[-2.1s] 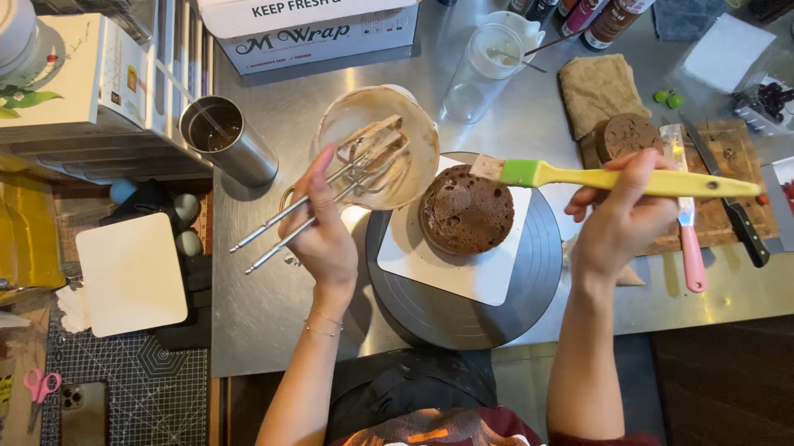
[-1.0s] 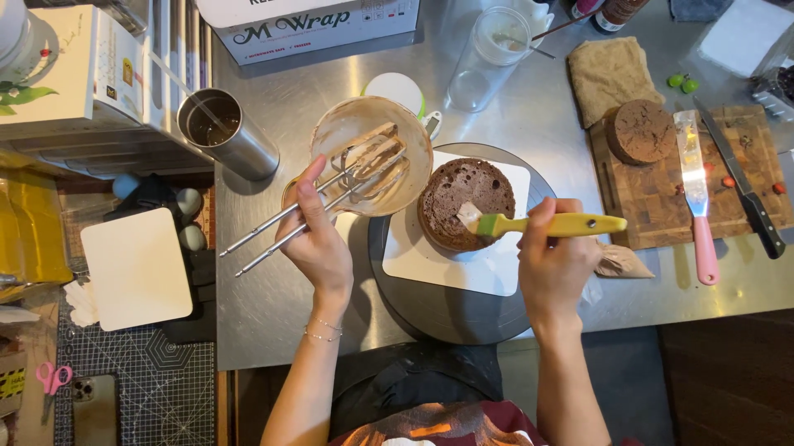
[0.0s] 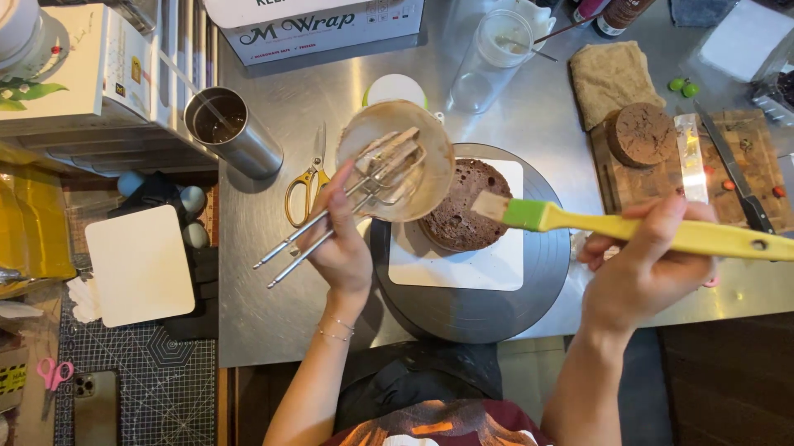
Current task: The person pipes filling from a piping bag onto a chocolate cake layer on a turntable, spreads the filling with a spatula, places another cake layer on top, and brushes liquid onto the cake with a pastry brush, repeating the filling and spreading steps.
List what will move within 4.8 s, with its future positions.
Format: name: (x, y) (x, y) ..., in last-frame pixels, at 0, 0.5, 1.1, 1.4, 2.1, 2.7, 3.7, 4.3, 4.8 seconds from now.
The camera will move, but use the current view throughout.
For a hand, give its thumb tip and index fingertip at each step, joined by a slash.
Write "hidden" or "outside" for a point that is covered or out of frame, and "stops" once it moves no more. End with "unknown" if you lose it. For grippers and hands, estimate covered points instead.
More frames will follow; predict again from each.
clear bowl with cream residue: (395, 161) (381, 158) (375, 159) (371, 160) (355, 166) (628, 147) (558, 113) (544, 116) (544, 116)
pair of metal mixer beaters: (347, 204) (334, 201) (328, 200) (323, 202) (306, 209) (550, 195) (550, 136) (545, 121) (545, 121)
yellow and green pastry brush: (627, 228) (575, 246) (579, 188) (566, 172) (522, 203) outside (605, 127) stops
piping bag of chocolate cream: (581, 248) (581, 248) (581, 248) (581, 248) (581, 248) (581, 248) (598, 256) outside (498, 153)
left hand: (339, 192)/(345, 164) (317, 191)/(328, 167) (308, 194)/(321, 167) (303, 195)/(315, 167) (284, 204)/(301, 175) (511, 185)/(502, 150) (558, 155)/(511, 154) outside outside
right hand: (679, 201)/(641, 220) (586, 221)/(569, 235) (589, 161)/(569, 181) (570, 142)/(554, 162) (532, 178)/(520, 196) outside (589, 269)/(598, 239) outside/(787, 223) (532, 97)/(490, 177)

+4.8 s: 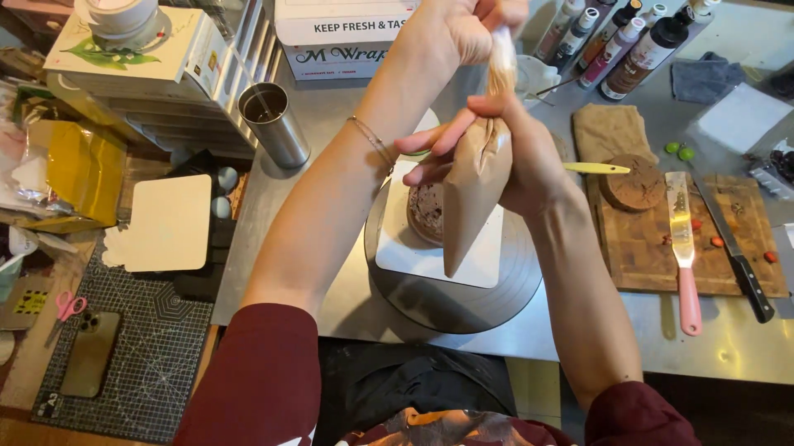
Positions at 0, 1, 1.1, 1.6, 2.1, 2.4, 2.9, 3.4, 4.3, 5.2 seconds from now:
piping bag of chocolate cream: (481, 167) (469, 173) (465, 172) (459, 159) (445, 137) (441, 128) (508, 136) (505, 139) (516, 164) (460, 125)
left hand: outside (342, 271)/(338, 254) (315, 263)/(312, 248) (343, 241)/(344, 227) (325, 237)/(321, 226) (327, 240)/(326, 228) (369, 257)/(366, 240) stops
right hand: (482, 95)/(446, 147) (511, 167)/(489, 189) (511, 167)/(487, 190) (509, 153)/(490, 179) (484, 120)/(464, 151) (478, 110)/(461, 144) (559, 117)/(534, 143) (547, 127)/(522, 156) (567, 154)/(540, 178) (500, 111)/(484, 135)

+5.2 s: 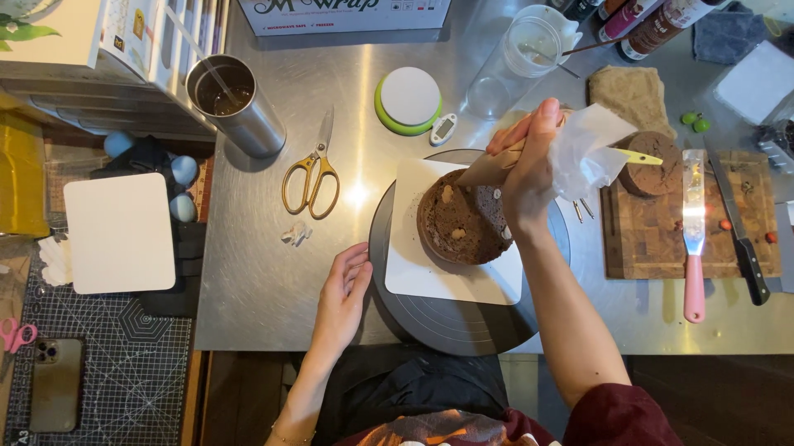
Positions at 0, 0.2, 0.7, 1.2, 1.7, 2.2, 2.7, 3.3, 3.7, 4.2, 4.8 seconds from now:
piping bag of chocolate cream: (540, 157) (544, 158) (518, 186) (532, 211) (569, 238) (563, 239) (593, 250) (621, 226) (550, 177) (544, 188) (588, 172)
left hand: (367, 266)/(365, 246) (367, 266)/(365, 245) (412, 248)/(411, 218) (438, 243)/(429, 210) (438, 240)/(425, 206) (437, 241)/(424, 214) (432, 242)/(421, 215) (429, 243)/(419, 216) (419, 242)/(414, 219) (386, 246)/(365, 221) (382, 252)/(367, 226)
right hand: (557, 105)/(526, 133) (557, 105)/(523, 137) (522, 132)/(491, 166) (518, 154)/(494, 192) (568, 182)/(536, 219) (566, 189)/(528, 222) (608, 204)/(563, 231) (662, 184)/(604, 207) (556, 120)/(522, 161) (544, 132)/(511, 172) (590, 130)/(572, 141)

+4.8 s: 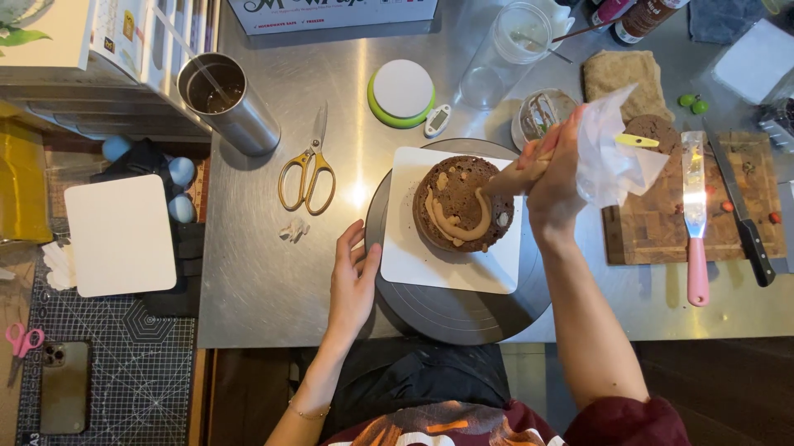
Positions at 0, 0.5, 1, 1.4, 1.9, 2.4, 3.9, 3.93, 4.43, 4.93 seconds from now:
piping bag of chocolate cream: (577, 159) (569, 179) (568, 176) (588, 222) (558, 132) (506, 189) (551, 123) (546, 122) (482, 127) (452, 166)
stacked round chocolate cake: (463, 203) (463, 203) (463, 203) (458, 201) (458, 206) (453, 206) (456, 206) (456, 207) (452, 210) (449, 212)
left hand: (376, 248)/(361, 223) (374, 247)/(360, 224) (369, 249)/(363, 229) (369, 255)/(368, 239) (368, 259)/(367, 243) (367, 258)/(366, 241) (365, 259)/(369, 249) (364, 259)/(369, 249) (365, 260)/(371, 250) (362, 257)/(367, 244)
right hand: (577, 116)/(559, 128) (542, 155)/(532, 178) (552, 134)/(536, 168) (607, 170)/(564, 204) (542, 117)/(531, 136) (493, 168)/(496, 146) (537, 118)/(563, 79) (532, 118)/(560, 79) (453, 132)/(492, 85) (448, 153)/(466, 125)

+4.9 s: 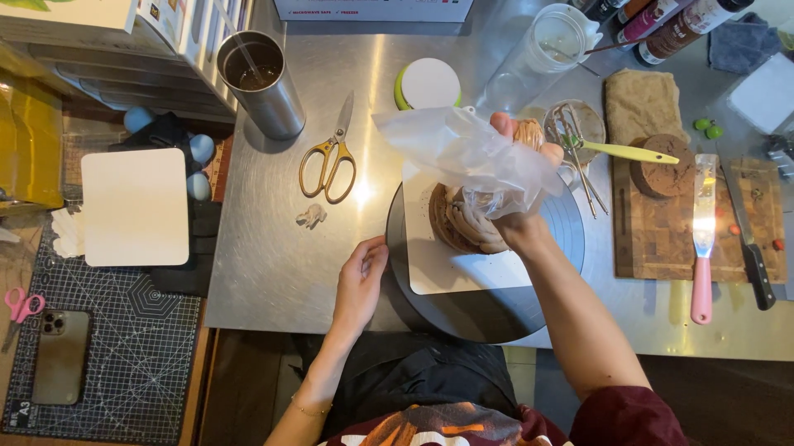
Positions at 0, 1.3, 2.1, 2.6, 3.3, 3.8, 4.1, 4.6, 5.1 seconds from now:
piping bag of chocolate cream: (484, 167) (608, 196) (527, 192) (650, 245) (633, 207) (577, 148) (540, 139) (519, 174) (539, 213)
left hand: (384, 252)/(388, 240) (509, 258)/(482, 185) outside (623, 417)/(664, 352) (389, 254)/(391, 242) (389, 256)/(375, 230) stops
right hand: (482, 154)/(502, 129) (581, 203)/(627, 134) (538, 171)/(482, 219) (648, 193)/(601, 230) (629, 156)/(591, 195) (557, 89)/(533, 129) (511, 80)/(496, 128) (475, 122)/(468, 170) (488, 168)/(479, 212)

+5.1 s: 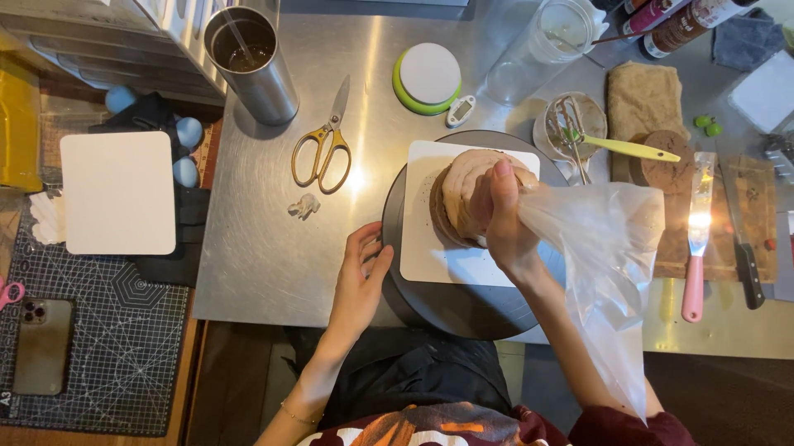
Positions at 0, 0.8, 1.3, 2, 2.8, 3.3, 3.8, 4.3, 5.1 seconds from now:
piping bag of chocolate cream: (558, 217) (587, 262) (597, 277) stops
pink-handled icing spatula: (698, 235) (698, 235) (754, 233) (695, 277) (617, 364) (653, 367) (665, 365) (674, 321) (645, 272)
round gray cake turntable: (479, 235) (466, 230) (461, 226) (468, 226) (493, 233) (490, 225) (497, 229) stops
white square cake board: (469, 216) (449, 211) (444, 203) (445, 207) (475, 243) (495, 237) (516, 228) (512, 212) (495, 205)
stacked round chocolate cake: (475, 198) (461, 190) (459, 185) (453, 192) (483, 246) (514, 249) (548, 239) (546, 215) (525, 197)
left hand: (388, 250)/(377, 225) (385, 253)/(374, 229) (398, 275)/(374, 258) (423, 318)/(392, 299) (431, 331)/(425, 308) (477, 359)/(477, 341) (511, 355)/(510, 330) (469, 298)/(467, 276) (501, 339)/(501, 305)
right hand: (503, 166)/(490, 211) (700, 294)/(704, 300) (689, 265)/(712, 260) (694, 295)/(691, 255) (611, 366)/(607, 335) (639, 375)/(638, 341) (644, 364)/(645, 333) (655, 325)/(660, 295) (626, 278)/(631, 249)

